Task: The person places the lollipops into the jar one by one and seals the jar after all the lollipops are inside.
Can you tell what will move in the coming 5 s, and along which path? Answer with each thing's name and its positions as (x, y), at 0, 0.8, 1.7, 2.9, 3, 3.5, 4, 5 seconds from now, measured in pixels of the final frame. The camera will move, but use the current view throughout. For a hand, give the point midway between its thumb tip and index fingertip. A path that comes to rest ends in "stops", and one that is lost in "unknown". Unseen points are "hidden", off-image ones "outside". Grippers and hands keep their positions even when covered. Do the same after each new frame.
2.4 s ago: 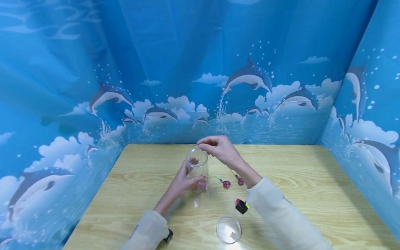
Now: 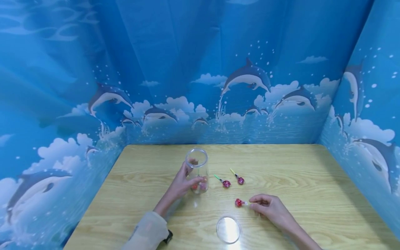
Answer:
red lollipop: (241, 203) (240, 194) (238, 168) (210, 146) (207, 146) (196, 150) (197, 158) (200, 177)
right hand: (249, 204) (252, 192) (250, 167) (220, 144) (218, 143) (207, 146) (201, 147) (217, 144)

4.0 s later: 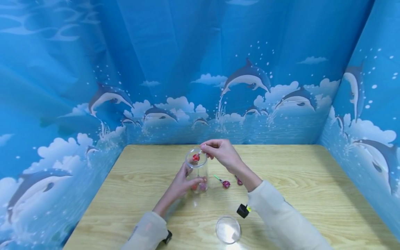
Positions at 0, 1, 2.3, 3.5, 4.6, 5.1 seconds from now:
red lollipop: (196, 158) (199, 177) stops
purple lollipop with yellow stick: (239, 181) (239, 181) (239, 179) (249, 178) (244, 158) (233, 154)
right hand: (200, 147) (216, 144) (233, 172) (255, 177) (254, 158) (242, 154)

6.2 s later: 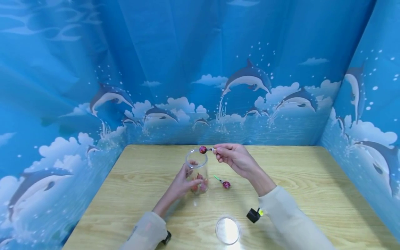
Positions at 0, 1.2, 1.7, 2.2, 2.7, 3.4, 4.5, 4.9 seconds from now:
purple lollipop with yellow stick: (204, 150) (200, 159) hidden hidden hidden hidden hidden hidden
purple lollipop with green stick: (225, 184) (225, 184) (225, 184) (225, 184) (225, 184) (225, 183) (229, 185) (234, 183)
right hand: (214, 148) (199, 150) (200, 147) (212, 150) (217, 163) (214, 177) (237, 183) (243, 183)

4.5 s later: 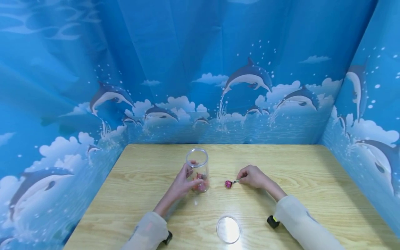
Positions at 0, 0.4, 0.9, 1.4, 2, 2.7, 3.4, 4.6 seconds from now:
purple lollipop with green stick: (230, 184) (235, 183) (243, 179) (248, 163) (243, 160) (231, 158) (210, 151) (197, 157)
right hand: (238, 182) (244, 183) (253, 177) (260, 164) (257, 160) (244, 157) (221, 150) (202, 147)

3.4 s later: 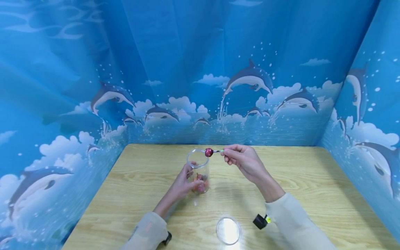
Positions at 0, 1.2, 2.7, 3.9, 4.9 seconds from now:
purple lollipop with green stick: (211, 152) (198, 158) hidden hidden hidden
right hand: (222, 151) (203, 148) (233, 174) (236, 220) (229, 230)

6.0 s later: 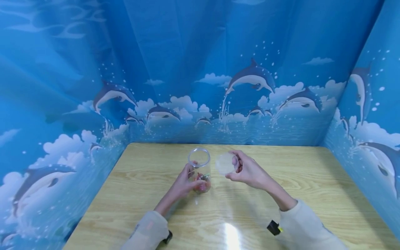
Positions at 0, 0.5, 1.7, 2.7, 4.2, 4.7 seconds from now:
clear round jar lid: (227, 164) (221, 157) (205, 150) (199, 156) stops
right hand: (227, 164) (221, 158) (203, 151) (197, 156) (199, 155) (206, 159)

